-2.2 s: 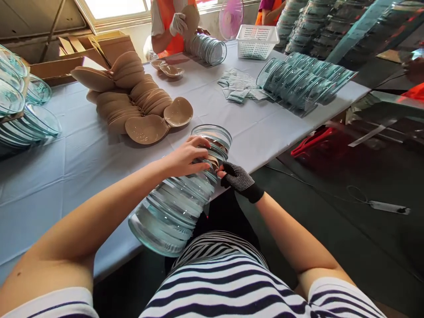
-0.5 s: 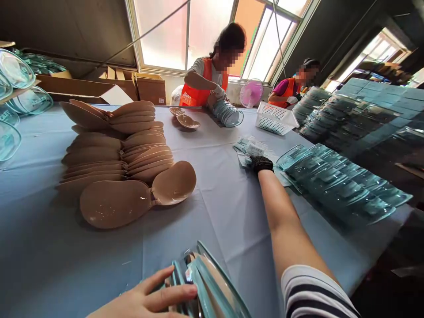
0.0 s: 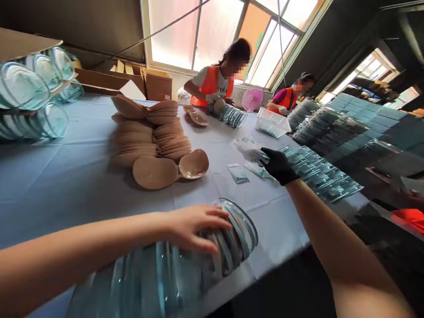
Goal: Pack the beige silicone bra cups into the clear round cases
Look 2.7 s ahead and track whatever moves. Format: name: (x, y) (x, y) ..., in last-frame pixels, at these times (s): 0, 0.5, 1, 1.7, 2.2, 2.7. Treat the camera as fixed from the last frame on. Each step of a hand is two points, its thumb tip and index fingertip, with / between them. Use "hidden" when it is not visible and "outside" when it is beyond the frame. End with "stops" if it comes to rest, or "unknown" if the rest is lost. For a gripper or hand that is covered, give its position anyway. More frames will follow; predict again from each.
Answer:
row of clear round cases: (169, 265) (178, 259) stops
bunch of small sachets: (250, 152) (115, 206) (124, 208) (124, 208) (129, 202) (129, 203)
left hand: (216, 249)/(232, 228) (90, 191)/(91, 186) (103, 204)/(109, 185) (111, 210)/(121, 199) (110, 208)/(116, 195) (125, 208)/(134, 200)
right hand: (260, 161)/(253, 150) (145, 205)/(136, 205) (150, 176)/(146, 176) (204, 181)/(213, 167) (209, 185)/(213, 183) (176, 159)/(178, 153)

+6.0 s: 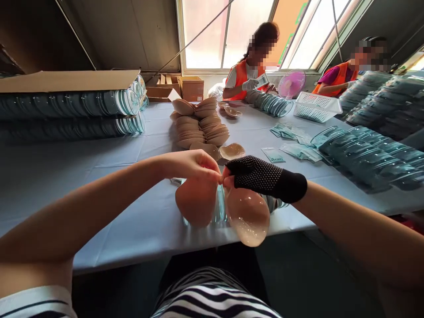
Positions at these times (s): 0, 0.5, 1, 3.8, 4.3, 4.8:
beige bra cup pair: (223, 208) (215, 192) (205, 173) (147, 165) (181, 172) (276, 181)
small printed sachet: hidden hidden hidden (153, 169) (176, 177) (267, 186)
left hand: (222, 181)/(218, 187) (216, 171)/(215, 178) unknown
right hand: (223, 179)/(224, 185) (227, 165)/(223, 170) (203, 189)/(199, 173) (154, 165)/(159, 160) unknown

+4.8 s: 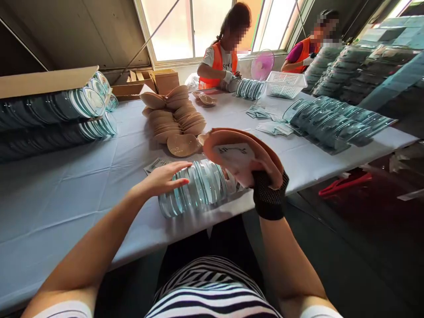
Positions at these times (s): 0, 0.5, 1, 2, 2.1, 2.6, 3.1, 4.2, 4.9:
row of clear round cases: (202, 185) (221, 191) (226, 185) (226, 182) (226, 182) (220, 183) (221, 181) (231, 178) (227, 179)
beige bra cup pair: (244, 155) (277, 168) (280, 178) (244, 206) (250, 206) (236, 183) (232, 179) stops
small printed sachet: (237, 161) (268, 172) (272, 181) hidden hidden hidden hidden hidden hidden
left hand: (191, 183)/(194, 167) (233, 185)/(234, 185) (230, 194)/(235, 181) (230, 184)/(229, 186) (233, 184)/(231, 183) (227, 193)/(234, 158) (226, 194)/(234, 164) (231, 185)/(227, 182) (233, 180)/(229, 174)
right hand: (254, 166)/(252, 154) (285, 178)/(286, 167) (288, 189)/(288, 175) (251, 219)/(250, 207) (252, 222)/(257, 205) (240, 196)/(240, 174) (240, 186)/(242, 182) (233, 191)/(231, 190) (232, 199)/(229, 195)

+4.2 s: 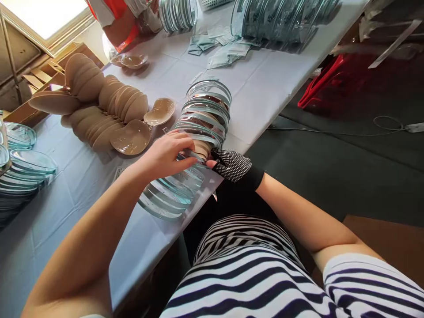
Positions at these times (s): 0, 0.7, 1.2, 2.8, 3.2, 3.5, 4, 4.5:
beige bra cup pair: (142, 128) (142, 128) (142, 128) (129, 137) (172, 190) (180, 205) (173, 197) (163, 214)
left hand: (196, 158)/(192, 156) (196, 150)/(190, 146) (192, 153)/(189, 150) (40, 89)/(63, 117) (88, 195)/(114, 195) (115, 209)/(130, 211) (81, 210)/(108, 218) (85, 253)/(116, 243)
right hand: (206, 161)/(206, 159) (209, 170)/(206, 165) (205, 172)/(204, 174) (75, 118)/(83, 110) (76, 185)/(113, 175) (111, 200)/(134, 197) (76, 161)/(116, 155) (100, 236)/(116, 227)

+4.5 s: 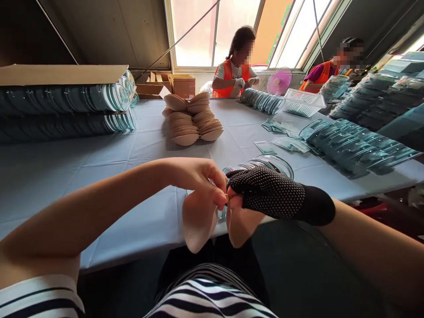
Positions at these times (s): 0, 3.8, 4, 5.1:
beige bra cup pair: (223, 216) (165, 204) (172, 195) (262, 148)
small printed sachet: hidden (153, 192) (156, 192) (254, 154)
left hand: (228, 205)/(222, 211) (127, 173)/(156, 176) (136, 175)/(151, 169) (225, 198)/(227, 182)
right hand: (230, 202)/(226, 203) (128, 140)/(139, 152) (137, 169)/(133, 161) (269, 157)/(271, 149)

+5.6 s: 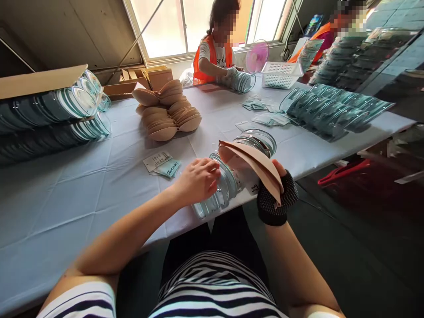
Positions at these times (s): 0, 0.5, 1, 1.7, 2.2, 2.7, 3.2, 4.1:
row of clear round cases: (232, 175) (229, 168) (231, 171) (232, 171) (231, 169) (226, 172) (223, 173) (222, 174)
beige bra cup pair: (252, 168) (241, 182) (231, 194) (224, 183) (224, 184) (220, 187) (216, 182) hidden
left hand: (216, 181)/(218, 178) (218, 177)/(215, 182) (219, 191)/(230, 158) (221, 194)/(228, 182) (223, 195)/(220, 190) (226, 200)/(208, 187) (215, 179)/(209, 172) (217, 190)/(226, 176)

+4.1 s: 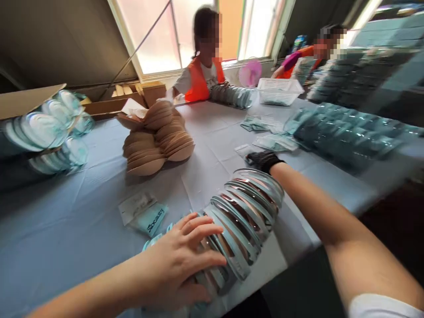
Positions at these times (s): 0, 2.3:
beige bra cup pair: (162, 162) (146, 167)
left hand: (213, 299)/(228, 263) (117, 185)/(103, 171)

